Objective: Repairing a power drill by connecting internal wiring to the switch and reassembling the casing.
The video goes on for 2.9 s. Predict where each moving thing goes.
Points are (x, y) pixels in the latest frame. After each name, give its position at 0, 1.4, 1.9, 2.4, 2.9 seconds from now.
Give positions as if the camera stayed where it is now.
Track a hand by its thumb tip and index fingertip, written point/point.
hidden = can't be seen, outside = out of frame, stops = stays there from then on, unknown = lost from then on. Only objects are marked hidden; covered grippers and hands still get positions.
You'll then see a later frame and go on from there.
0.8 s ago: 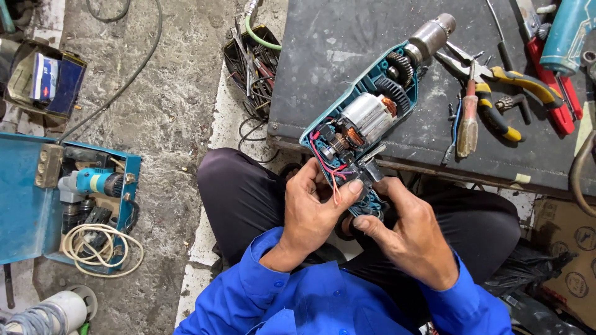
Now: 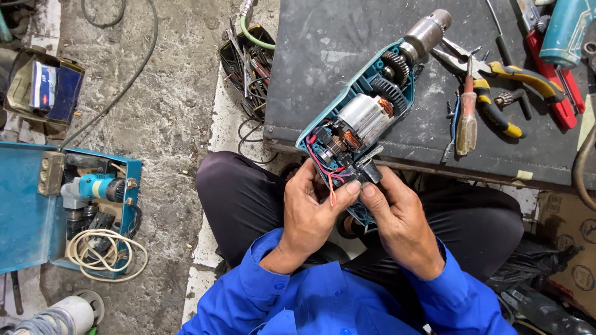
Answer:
right hand: (364, 181)/(352, 183) (377, 171)/(344, 201) (378, 170)/(358, 196) (365, 193)/(351, 202) (360, 189)/(348, 203)

